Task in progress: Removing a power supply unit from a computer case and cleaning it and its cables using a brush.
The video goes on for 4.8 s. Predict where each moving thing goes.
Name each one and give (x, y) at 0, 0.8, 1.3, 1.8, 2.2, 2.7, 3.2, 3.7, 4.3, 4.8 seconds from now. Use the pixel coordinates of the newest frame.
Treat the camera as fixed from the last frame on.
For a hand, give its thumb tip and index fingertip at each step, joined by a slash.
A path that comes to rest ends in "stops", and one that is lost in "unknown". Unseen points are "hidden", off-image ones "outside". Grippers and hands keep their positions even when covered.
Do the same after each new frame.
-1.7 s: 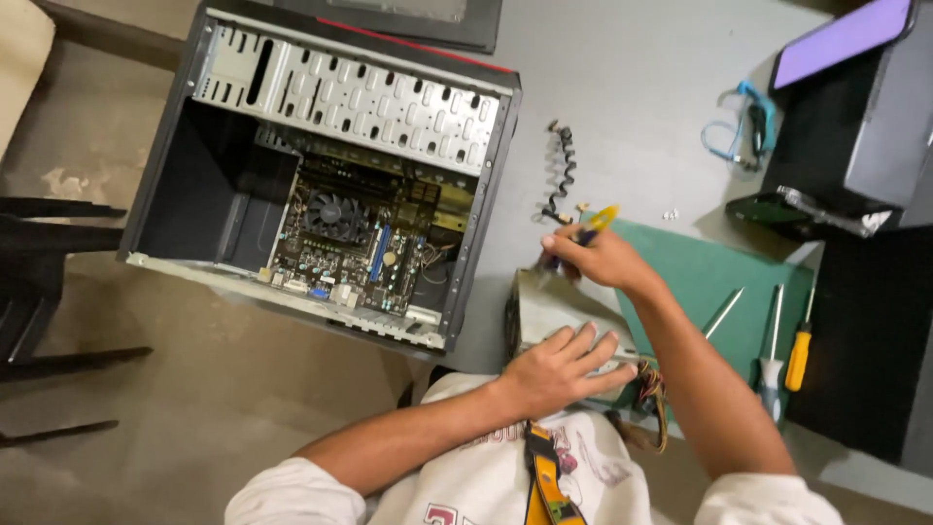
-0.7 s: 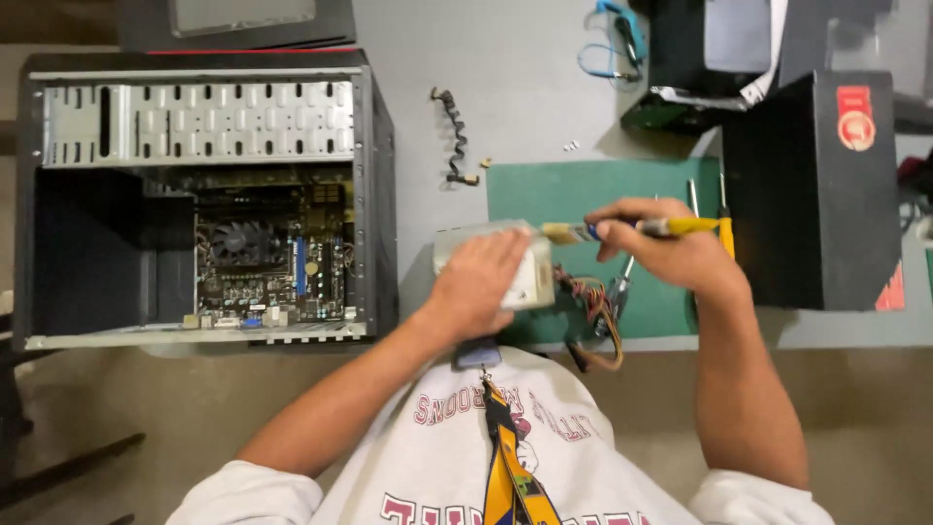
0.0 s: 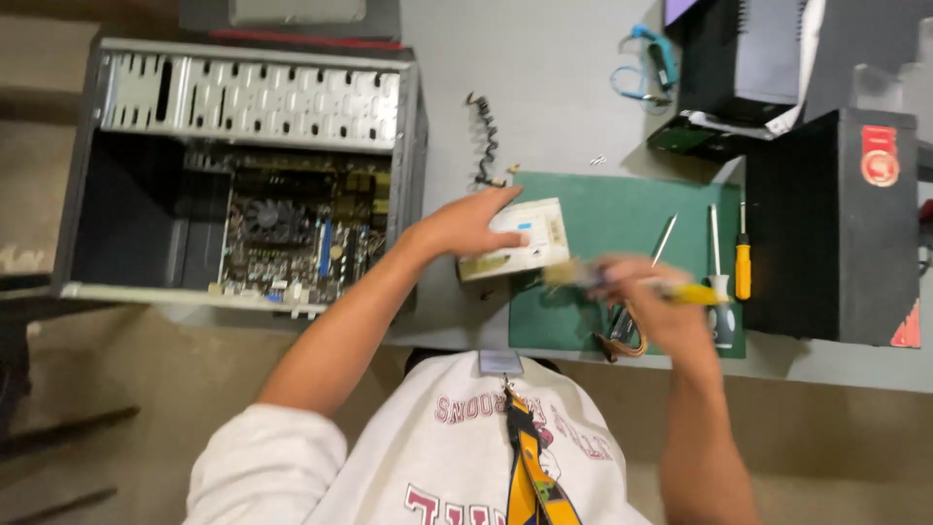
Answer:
silver power supply unit with cables: (513, 242) (509, 252) (503, 256) (501, 254) (505, 256) (501, 257) (503, 256) (506, 255) (503, 254) (491, 252)
blue and yellow brush: (630, 283) (556, 332) (450, 351) (435, 347) (427, 346) (445, 358) (438, 336) (438, 350) (529, 362) (564, 289)
left hand: (526, 243)/(518, 192) (522, 226)/(513, 208) (515, 228)/(528, 187) (516, 229)/(532, 190) (513, 228)/(530, 188) (511, 228)/(528, 188) (511, 228)/(527, 189) (513, 229)/(528, 188) (511, 227)/(526, 189) (498, 215)/(524, 189)
right hand: (604, 282)/(593, 275) (530, 311)/(527, 299) (447, 346)/(446, 324) (437, 338)/(436, 315) (428, 329)/(425, 312) (439, 346)/(437, 326) (432, 335)/(431, 320) (432, 341)/(427, 322) (512, 338)/(516, 326) (537, 269)/(539, 258)

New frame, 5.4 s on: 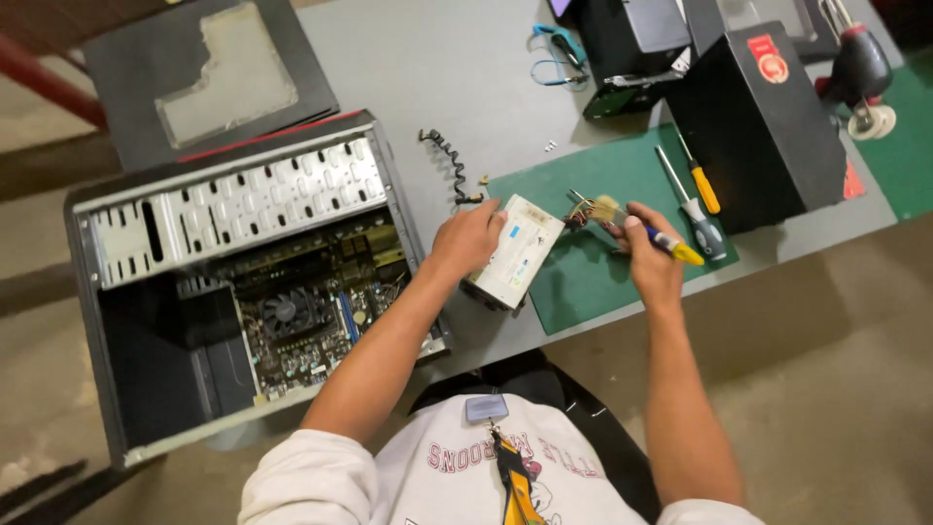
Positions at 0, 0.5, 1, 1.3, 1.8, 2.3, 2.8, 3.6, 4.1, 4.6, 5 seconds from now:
silver power supply unit with cables: (513, 252) (511, 238) (528, 253) (526, 249) (525, 258) (527, 234) (531, 229) (541, 220) (529, 222) (526, 231) (526, 231)
blue and yellow brush: (647, 232) (641, 268) (662, 207) (603, 194) (583, 200) (725, 176) (600, 258) (617, 237) (636, 266) (590, 222) (594, 224)
left hand: (508, 211)/(506, 202) (542, 264)/(545, 208) (533, 290)/(545, 244) (532, 287)/(538, 244) (534, 295)/(544, 253) (535, 266)/(532, 222) (528, 235)/(505, 194) (562, 239)/(551, 198) (561, 249)/(589, 217) (553, 252)/(584, 220) (552, 256)/(578, 228)
right hand: (629, 222)/(625, 208) (611, 254)/(612, 244) (612, 213)/(606, 200) (579, 220)/(572, 212) (567, 215)/(552, 210) (642, 185)/(641, 165) (573, 239)/(572, 222) (594, 217)/(589, 203) (613, 270)/(604, 256) (574, 242)/(577, 234) (583, 255)/(580, 245)

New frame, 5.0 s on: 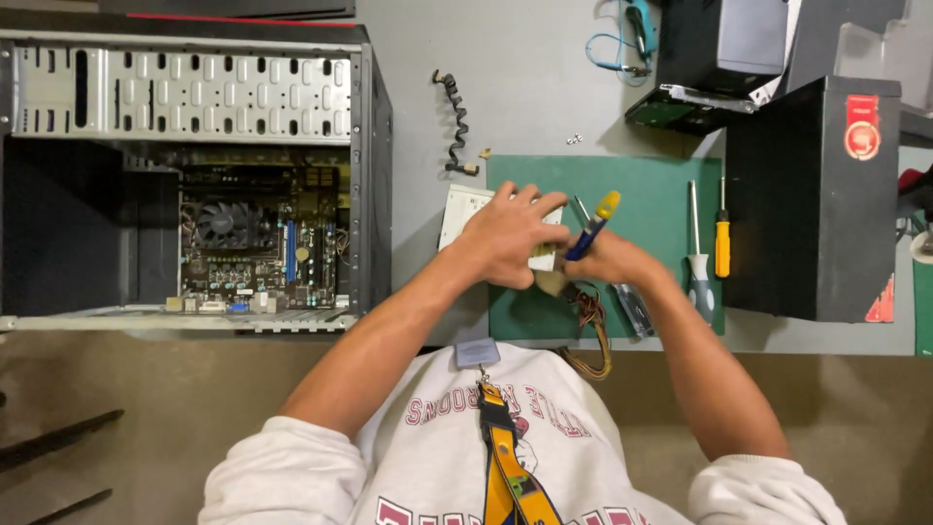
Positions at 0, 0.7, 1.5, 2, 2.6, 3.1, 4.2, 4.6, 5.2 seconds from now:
blue and yellow brush: (582, 244) (581, 219) (607, 261) (611, 271) (674, 225) (622, 271) (651, 290) (641, 307) (644, 312)
left hand: (515, 266)/(554, 247) (512, 263)/(557, 244) (514, 263)/(567, 232) (514, 266)/(564, 233) (510, 264)/(554, 233) (525, 273)/(573, 233) (601, 294)/(596, 291) (595, 297)/(592, 293) (584, 304)/(583, 298)
right hand: (557, 273)/(560, 259) (551, 252)/(556, 243) (587, 274)/(599, 258) (597, 288)/(597, 279) (641, 231)/(639, 241) (592, 277)/(591, 273) (626, 280)/(630, 278) (611, 300)/(617, 299) (616, 298)/(624, 303)

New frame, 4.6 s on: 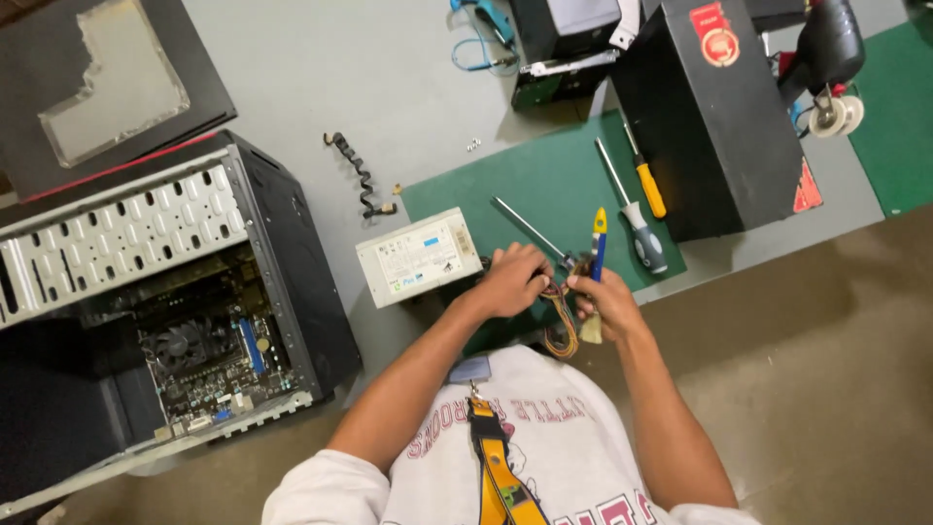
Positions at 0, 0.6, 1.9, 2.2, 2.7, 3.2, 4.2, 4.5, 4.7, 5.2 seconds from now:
blue and yellow brush: (596, 274) (601, 278) (587, 284) (587, 287) (563, 291) (556, 293) (564, 294) (571, 290) stops
left hand: (548, 282)/(545, 279) (536, 293)/(533, 288) (530, 318)/(520, 313) (530, 304)/(521, 315) (528, 305)/(519, 318) (538, 304)/(528, 309) (534, 281)/(527, 293) (530, 282)/(529, 296) (527, 291)/(528, 293) (528, 289)/(523, 290)
right hand: (566, 279)/(573, 275) (571, 275)/(581, 276) (562, 295)/(562, 289) (560, 288)/(559, 284) (552, 307)/(553, 292) (553, 310)/(548, 292) (548, 309)/(547, 306) (550, 305)/(551, 302) (546, 298)/(547, 299) (551, 315)/(553, 307)

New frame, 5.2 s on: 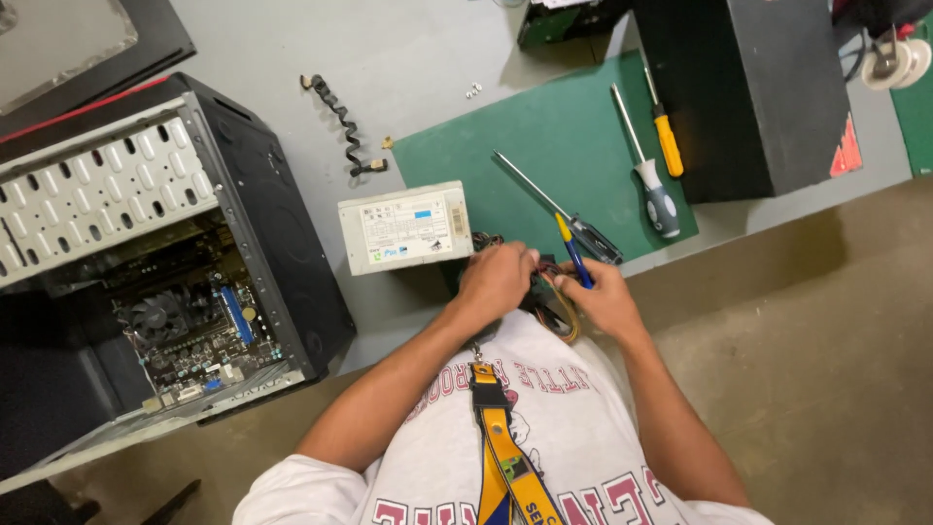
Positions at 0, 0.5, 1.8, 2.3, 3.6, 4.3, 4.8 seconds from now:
blue and yellow brush: (580, 267) (579, 257) (577, 260) (567, 248) (574, 252) stops
left hand: (535, 262)/(528, 261) (540, 253)/(532, 265) (534, 263)/(535, 275) (540, 263)/(543, 273) (533, 258)/(539, 272) (510, 299)/(503, 318) (562, 231)/(576, 229)
right hand: (557, 287)/(559, 277) (555, 271)/(557, 272) (555, 271)/(558, 268) (553, 267)/(551, 267) (556, 274)/(557, 269) (551, 260)/(550, 257) (560, 267)/(555, 261)

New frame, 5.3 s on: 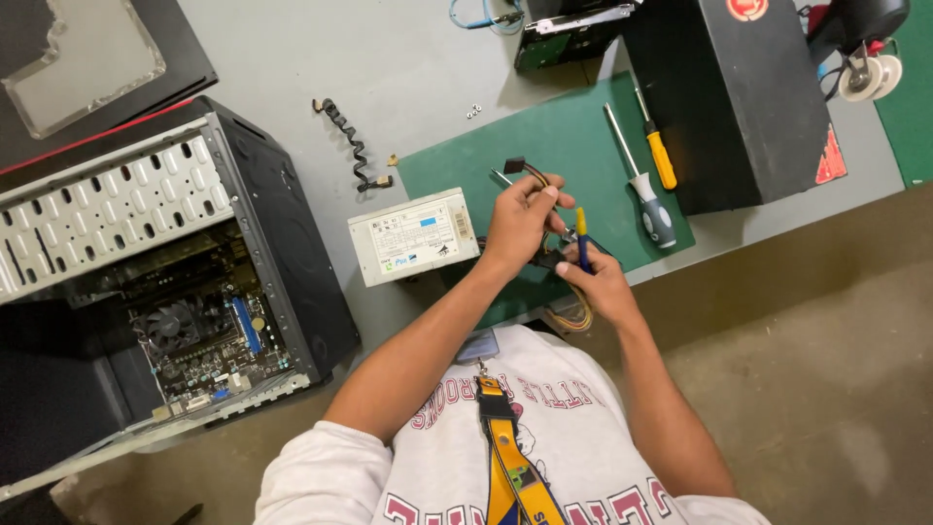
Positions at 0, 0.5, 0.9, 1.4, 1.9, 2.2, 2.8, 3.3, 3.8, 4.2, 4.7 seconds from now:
silver power supply unit with cables: (414, 236) (414, 236) (414, 236) (414, 236) (414, 236) (414, 236) (414, 236) (414, 236) (414, 236) (414, 236) (398, 217)
blue and yellow brush: (585, 260) (627, 238) (605, 197) stops
left hand: (549, 191)/(559, 185) (534, 179)/(543, 174) (544, 182)/(548, 181) (530, 274)/(531, 222) (547, 274)/(558, 264) (533, 289)/(521, 293) (540, 280)/(534, 282) (531, 284)/(533, 278) (528, 282)/(532, 281) (524, 289)/(525, 284) (529, 263)/(522, 251)
right hand: (556, 273)/(562, 268) (619, 229)/(608, 226) (540, 256)/(550, 231) (536, 218)/(549, 230) (529, 219)/(533, 235) (540, 225)/(541, 242) (537, 243)/(540, 251) (538, 254)/(544, 250) (537, 256)/(545, 255) (534, 269)/(537, 264) (530, 261)/(525, 250)

